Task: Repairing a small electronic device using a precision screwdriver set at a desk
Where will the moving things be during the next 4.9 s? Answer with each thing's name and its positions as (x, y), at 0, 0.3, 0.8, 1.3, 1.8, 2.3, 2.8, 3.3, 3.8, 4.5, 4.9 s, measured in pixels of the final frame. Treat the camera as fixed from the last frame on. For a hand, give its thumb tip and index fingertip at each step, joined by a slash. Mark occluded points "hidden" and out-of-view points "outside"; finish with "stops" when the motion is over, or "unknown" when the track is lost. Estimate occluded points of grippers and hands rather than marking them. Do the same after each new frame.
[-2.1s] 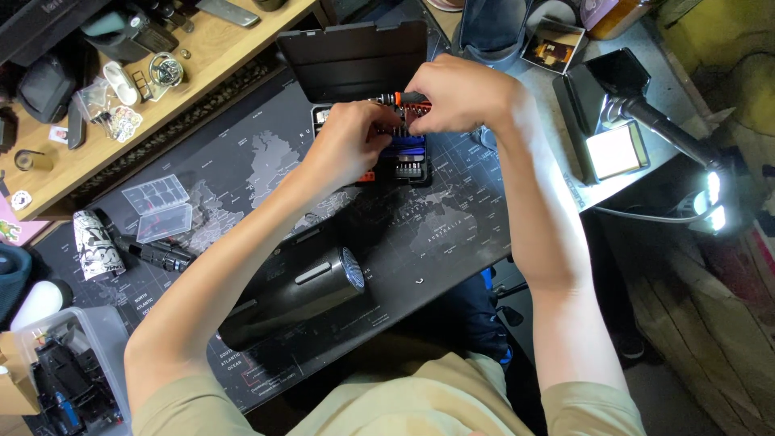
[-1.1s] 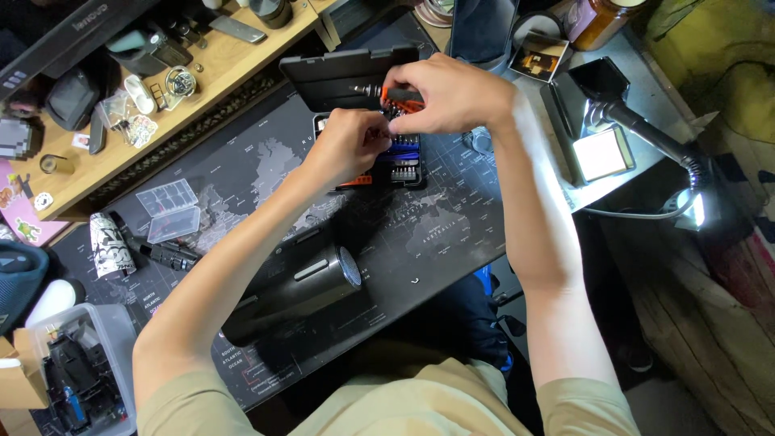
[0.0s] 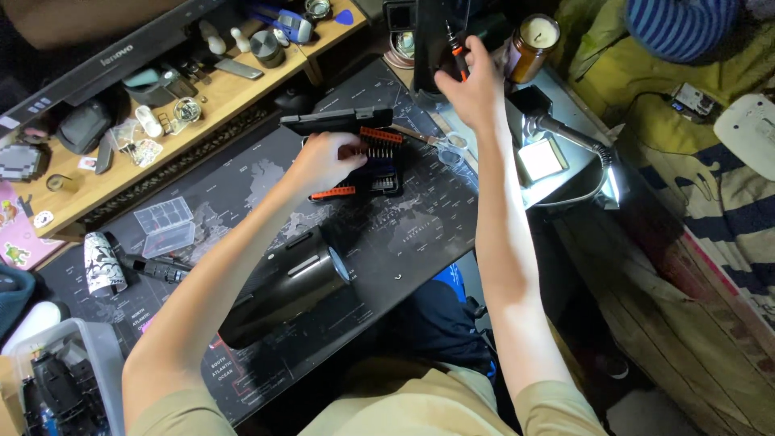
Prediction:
orange and black precision screwdriver: (458, 52) (456, 63) (462, 60) (471, 49) (457, 62) (460, 62) (460, 61) (458, 59) (470, 50) (477, 44) (494, 40)
black smartphone: (438, 41) (446, 41) (447, 47) (442, 51) (435, 58) (439, 56) (435, 59) (439, 46) stops
black screwdriver set case: (349, 155) (354, 160) (355, 160) (368, 151) stops
left hand: (363, 158)/(363, 148) (361, 157)/(359, 144) (350, 165)/(359, 155) (454, 395)/(497, 381) (450, 378)/(483, 399) (463, 378)/(483, 396) (443, 300)/(462, 301) (406, 43)/(418, 42) (407, 55)/(426, 59) (416, 63)/(423, 72) (417, 66)/(417, 79)
right hand: (439, 72)/(465, 42) (433, 86)/(465, 44) (450, 57)/(469, 44) (456, 53)/(477, 39) (437, 87)/(470, 30) (437, 77)/(475, 37) (441, 72)/(468, 37) (435, 59)/(461, 40) (462, 52)/(458, 46) (462, 46)/(461, 48) (484, 39)/(501, 51)

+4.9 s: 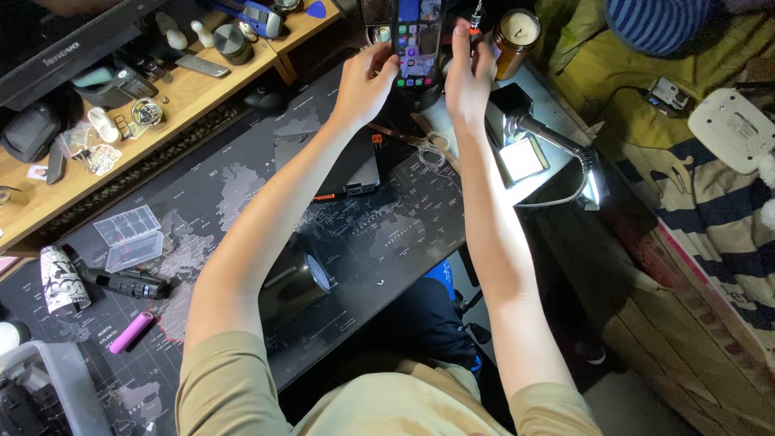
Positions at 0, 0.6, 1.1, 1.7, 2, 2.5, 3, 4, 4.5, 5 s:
orange and black precision screwdriver: (475, 30) (477, 25) (471, 27) (463, 19) hidden hidden hidden hidden hidden hidden
left hand: (395, 57)/(396, 72) (394, 62)/(386, 75) (401, 82)/(407, 56) (401, 82)/(406, 58) (402, 82)/(405, 61) (400, 82)/(408, 52) (401, 83)/(404, 63) stops
right hand: (464, 30)/(482, 42) (473, 35)/(499, 1) (444, 40)/(450, 17) (433, 33)/(443, 26) (430, 36)/(441, 31) (414, 41)/(440, 33) (432, 30)/(439, 31) (424, 39)/(435, 44) (433, 32)/(442, 52) (433, 31)/(441, 54)

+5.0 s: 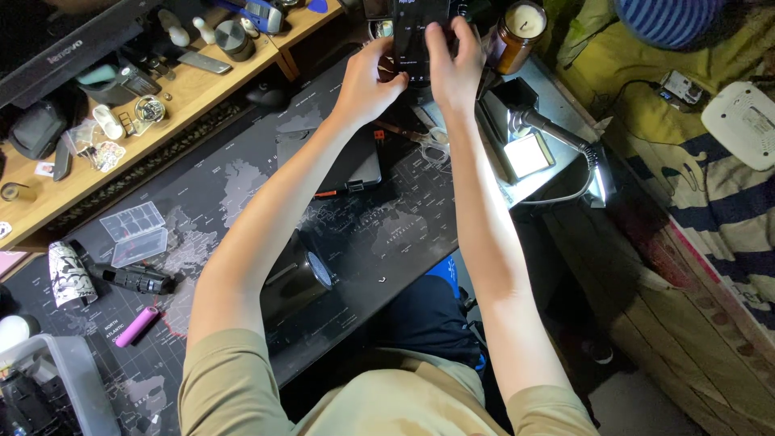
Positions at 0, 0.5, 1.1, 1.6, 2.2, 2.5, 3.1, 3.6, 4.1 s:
orange and black precision screwdriver: hidden hidden hidden hidden (442, 94) (482, 133) (471, 159) stops
black smartphone: (419, 39) (418, 36) (420, 35) (418, 34) hidden hidden hidden (341, 74) (367, 80)
left hand: (402, 78)/(406, 60) (402, 76)/(407, 54) (403, 76)/(409, 53) (401, 77)/(407, 56) (423, 21)/(436, 26) (428, 56)/(445, 52) unknown
right hand: (436, 25)/(444, 48) (433, 24)/(437, 38) (449, 28)/(446, 40) (436, 36)/(438, 42) (418, 131)/(415, 139) (445, 171)/(446, 155) (571, 258)/(548, 256) (508, 187)/(509, 184) (545, 236)/(546, 244)

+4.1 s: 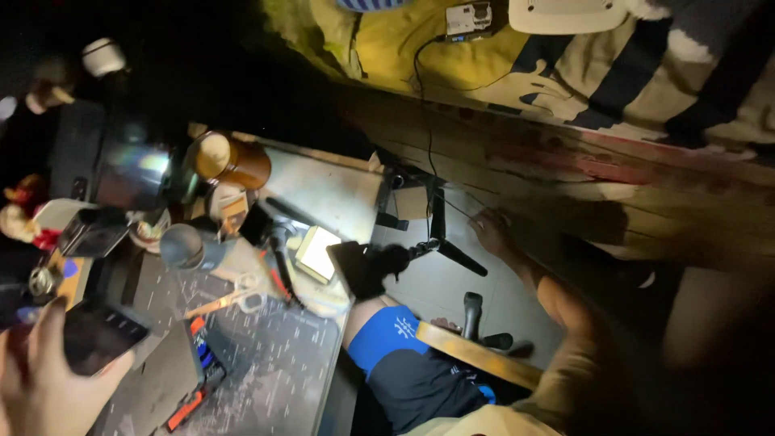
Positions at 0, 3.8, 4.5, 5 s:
black smartphone: (91, 337) outside (25, 331) (42, 301)
left hand: (113, 342)/(60, 303) (32, 370)/outside (56, 326)/outside (27, 288)/outside
right hand: (467, 220)/(475, 224) outside (36, 319)/(17, 314) (73, 308)/(5, 295)

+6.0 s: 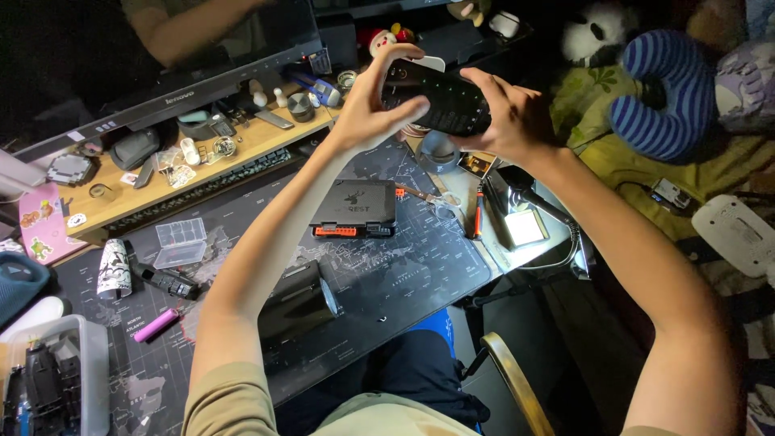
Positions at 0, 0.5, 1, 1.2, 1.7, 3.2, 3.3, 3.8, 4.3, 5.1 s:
black smartphone: (436, 98) (435, 100) (435, 100) (428, 102) (414, 106) (412, 139) stops
black screwdriver set case: (355, 208) (355, 208) (355, 208) (355, 208) (355, 208) (355, 208) (355, 208) (346, 205) (354, 201) (348, 185)
black cylindrical electronic device: (293, 304) (293, 304) (293, 304) (293, 304) (293, 304) (286, 285) (275, 268) (266, 279) (270, 290) (272, 317)
left hand: (423, 98)/(421, 56) (398, 74)/(417, 64) (400, 79)/(421, 71) (399, 80)/(416, 71) unknown
right hand: (440, 137)/(464, 71) (465, 115)/(460, 68) (441, 111)/(459, 80) (432, 140)/(439, 59) (435, 126)/(419, 75) (312, 253)/(297, 224) (286, 263)/(273, 227) (264, 242)/(259, 197) (356, 170)/(362, 152) (405, 146)/(404, 145)

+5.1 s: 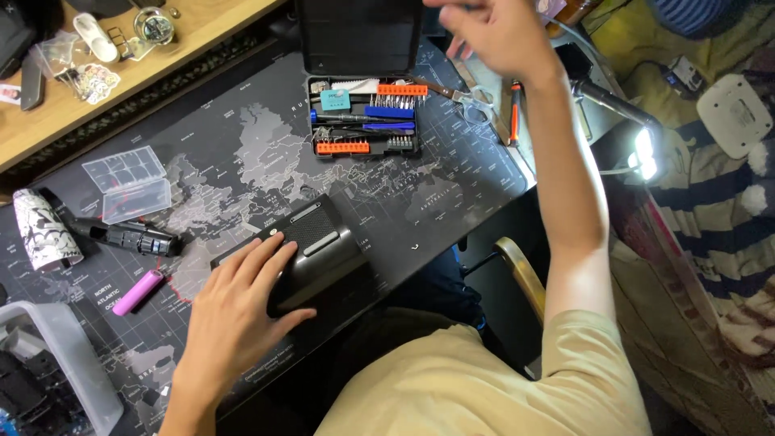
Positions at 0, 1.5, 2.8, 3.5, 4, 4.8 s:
orange and black precision screwdriver: (515, 107) (415, 89) (320, 63) (334, 60) (333, 76) (369, 104)
black screwdriver set case: (362, 82) (342, 106) (327, 112) stops
orange bit holder strip: (402, 88) (378, 94) (305, 102) (299, 101) (307, 110) (310, 106)
left hand: (312, 312)/(290, 242) (284, 109)/(285, 63) (290, 102)/(289, 100) (292, 110)/(289, 84) (296, 105)/(296, 98) (296, 116)/(294, 116)
right hand: (444, 18)/(440, 16) (402, 105)/(403, 85) (301, 92)/(299, 77) (313, 90)/(312, 76) (308, 95)/(317, 95) (364, 111)/(363, 103)

